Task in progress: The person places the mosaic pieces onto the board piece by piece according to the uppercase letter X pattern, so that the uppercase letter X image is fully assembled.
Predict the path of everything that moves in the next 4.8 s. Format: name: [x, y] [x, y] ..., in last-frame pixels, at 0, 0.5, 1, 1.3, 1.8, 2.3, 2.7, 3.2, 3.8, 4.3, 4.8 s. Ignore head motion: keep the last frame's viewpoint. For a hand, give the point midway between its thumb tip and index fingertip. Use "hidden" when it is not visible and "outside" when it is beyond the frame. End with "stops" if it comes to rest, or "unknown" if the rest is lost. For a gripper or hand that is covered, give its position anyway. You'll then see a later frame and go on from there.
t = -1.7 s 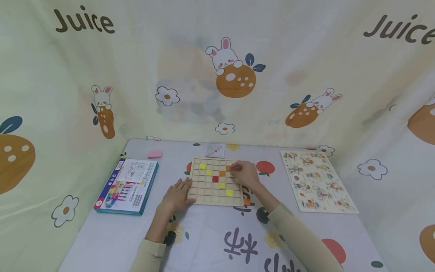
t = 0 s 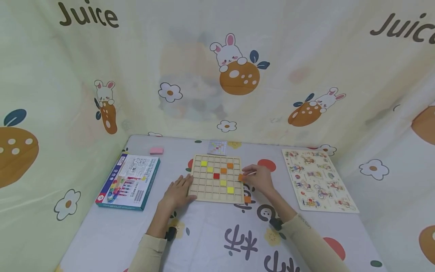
orange square mosaic tile: [241, 178] [226, 179] [217, 178] [213, 179] [209, 181] stops
orange square mosaic tile: [247, 199] [247, 199] [247, 199] [247, 199] [247, 199] [247, 199] [247, 199] [247, 199] [248, 199] [244, 191] [226, 186]
right hand: [248, 173] [234, 173] [225, 173] [221, 173] [217, 176] [220, 176] [235, 176] [249, 191] [253, 194] [250, 184] [234, 179]

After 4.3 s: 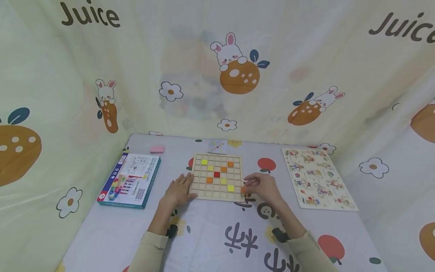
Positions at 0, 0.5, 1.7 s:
orange square mosaic tile: [244, 190] [227, 185] [202, 186]
right hand: [250, 183] [235, 178] [212, 180]

